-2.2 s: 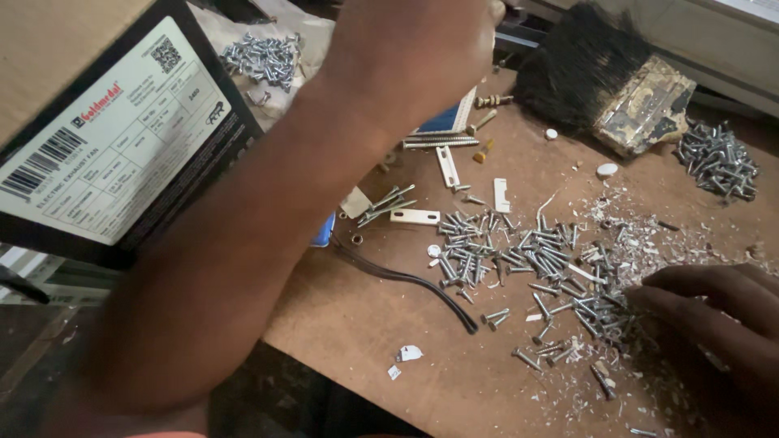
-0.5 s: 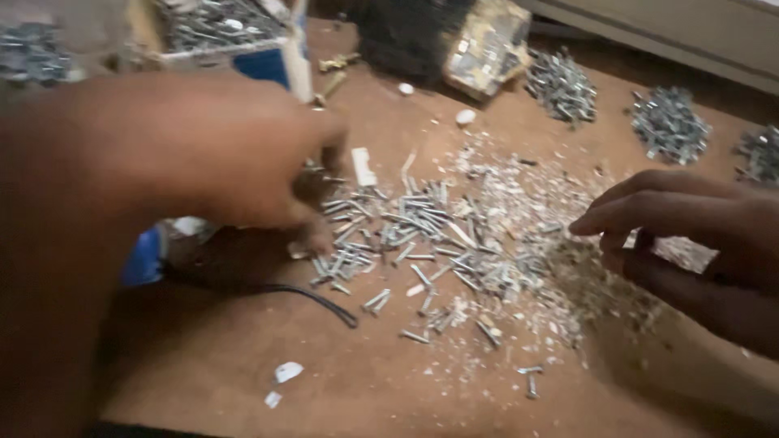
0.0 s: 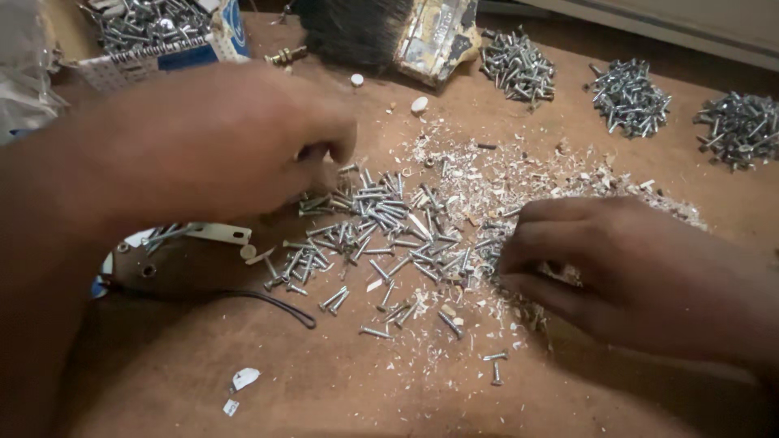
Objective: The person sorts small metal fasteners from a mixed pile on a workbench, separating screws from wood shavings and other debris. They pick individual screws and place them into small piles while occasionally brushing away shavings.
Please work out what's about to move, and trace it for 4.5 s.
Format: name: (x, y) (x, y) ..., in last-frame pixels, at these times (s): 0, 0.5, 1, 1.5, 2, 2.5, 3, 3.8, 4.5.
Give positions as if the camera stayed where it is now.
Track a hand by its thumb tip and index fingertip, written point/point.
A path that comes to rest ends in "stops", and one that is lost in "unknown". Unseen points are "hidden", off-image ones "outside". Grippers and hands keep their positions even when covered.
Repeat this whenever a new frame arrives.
small silver screw: (494, 356) (494, 356) (578, 297) hidden hidden hidden hidden hidden hidden
left hand: (335, 174)/(340, 155) (327, 170)/(318, 148) (326, 165)/(316, 147) (336, 164)/(329, 139) (315, 156)/(316, 143) (333, 172)/(314, 153) (325, 166)/(319, 159) (331, 165)/(323, 157) (324, 167)/(319, 159)
right hand: (516, 292)/(516, 280) (596, 278)/(573, 264) (533, 331)/(529, 300) (572, 326)/(578, 302) (549, 335)/(550, 325) (611, 196)/(616, 221) (506, 255)/(514, 243) (547, 247)/(541, 232) (537, 214)/(540, 209)

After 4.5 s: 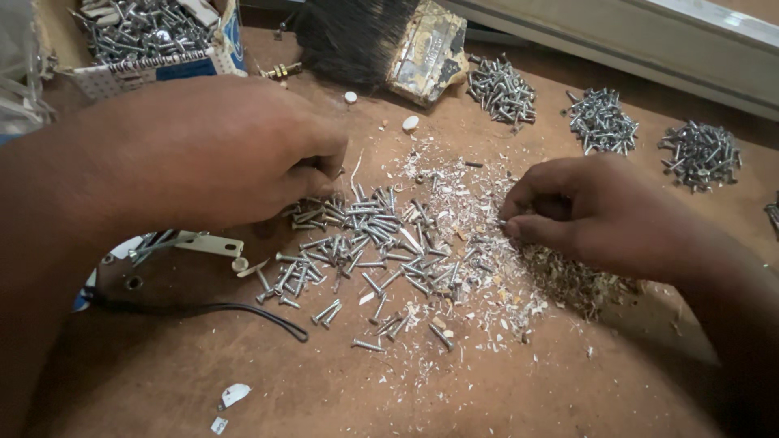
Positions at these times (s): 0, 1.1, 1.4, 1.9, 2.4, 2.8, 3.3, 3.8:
small silver screw: hidden hidden hidden hidden hidden (490, 261) (591, 203) hidden
left hand: (317, 182)/(311, 174) (320, 186)/(311, 176) (329, 181)/(326, 177) (318, 184)/(313, 173) stops
right hand: (519, 231)/(521, 226) (508, 188)/(515, 190) (457, 210)/(467, 211) (504, 228)/(487, 222) (528, 195)/(539, 196) (504, 261)/(511, 262) (601, 185)/(595, 198) (486, 291)/(483, 278)

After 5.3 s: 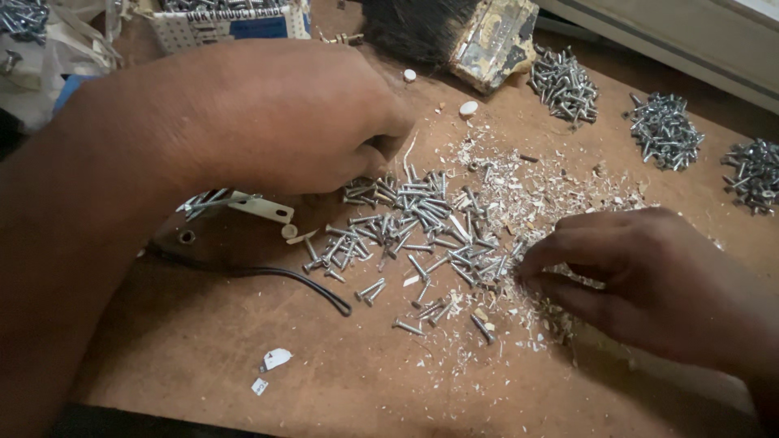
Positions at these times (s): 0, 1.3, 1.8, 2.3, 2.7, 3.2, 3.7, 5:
left hand: (368, 160)/(368, 153) (374, 167)/(370, 149) (374, 166)/(375, 152) (366, 170)/(348, 167) (364, 166)/(350, 165) (361, 168)/(341, 166) (364, 165)/(345, 159) (361, 138)/(354, 130)
right hand: (535, 291)/(524, 276) (504, 282)/(505, 279) (619, 220)/(637, 239) (705, 262)/(691, 263) (702, 104)/(693, 98) (695, 105)/(660, 95) (718, 89)/(707, 68) (591, 281)/(581, 250)

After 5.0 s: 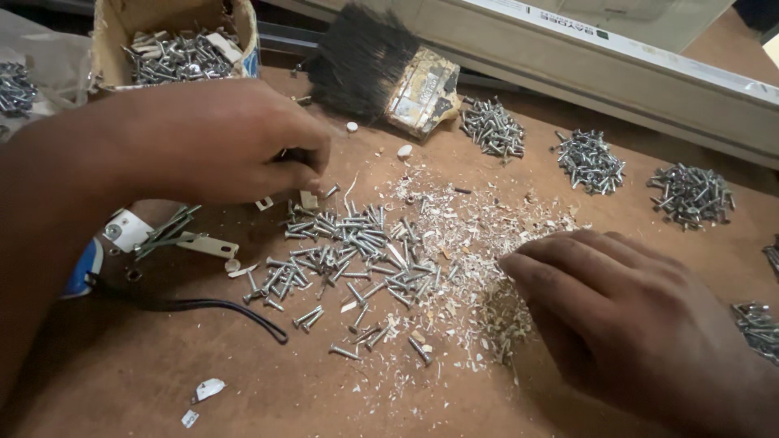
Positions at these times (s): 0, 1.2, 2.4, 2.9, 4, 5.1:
left hand: (304, 181)/(301, 175) (305, 179)/(303, 172) (304, 175)/(306, 173) (305, 174)/(303, 171) (312, 186)/(312, 174) (381, 262)/(420, 246)
right hand: (527, 300)/(514, 270) (516, 290)/(507, 266) (529, 306)/(514, 268) (528, 303)/(514, 270) (527, 277)/(519, 248) (481, 292)/(465, 258)

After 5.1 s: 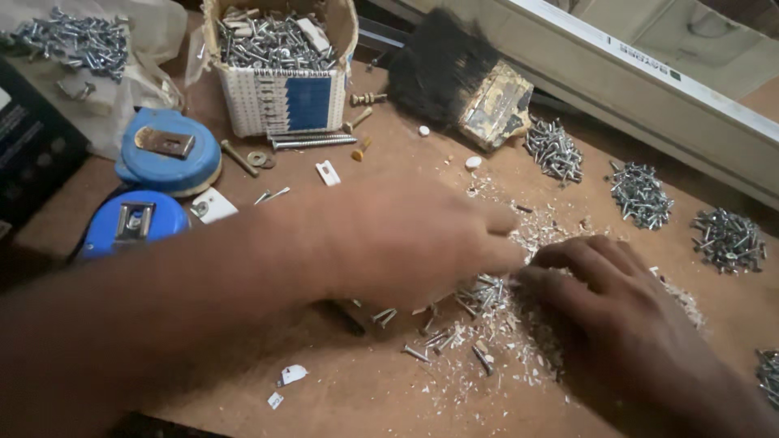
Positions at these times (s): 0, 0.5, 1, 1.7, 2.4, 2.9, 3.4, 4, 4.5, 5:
left hand: (452, 275)/(488, 264) (434, 279)/(451, 273) (449, 251)/(464, 241) (442, 259)/(459, 251) (444, 246)/(451, 235) (448, 258)/(471, 243) (445, 252)/(457, 243) (443, 240)/(452, 231) (436, 248)/(454, 237) (454, 242)/(456, 217)
right hand: (530, 311)/(519, 277) (528, 315)/(525, 298) (538, 312)/(513, 276) (606, 272)/(590, 263) (553, 289)/(550, 293) (545, 327)/(532, 304) (569, 286)/(565, 276) (552, 311)/(546, 302) (570, 329)/(540, 306) (561, 322)/(550, 308)

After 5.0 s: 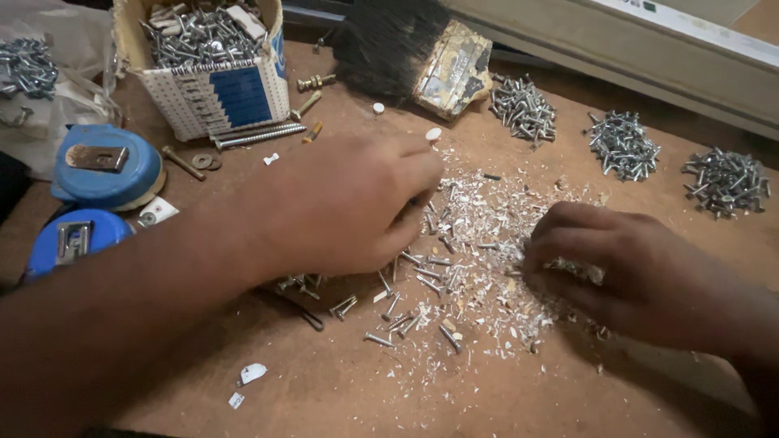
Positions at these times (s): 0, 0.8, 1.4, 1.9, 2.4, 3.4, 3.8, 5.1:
small silver screw: hidden (508, 282) (537, 273) hidden hidden hidden hidden hidden
small silver screw: (488, 246) (488, 246) (488, 246) (488, 246) (488, 246) (488, 246) hidden (557, 238)
left hand: (413, 218)/(413, 192) (506, 291)/(505, 256) (470, 217)/(486, 184) (381, 146)/(380, 125) (377, 150)/(385, 140) (398, 154)/(386, 142) (402, 157)/(395, 150) (391, 162)/(397, 151)
right hand: (543, 287)/(531, 274) (524, 278)/(504, 276) (547, 261)/(541, 261) (545, 251)/(530, 257) (507, 261)/(499, 250) (510, 269)/(507, 245) (479, 265)/(458, 238) (553, 239)/(526, 238)

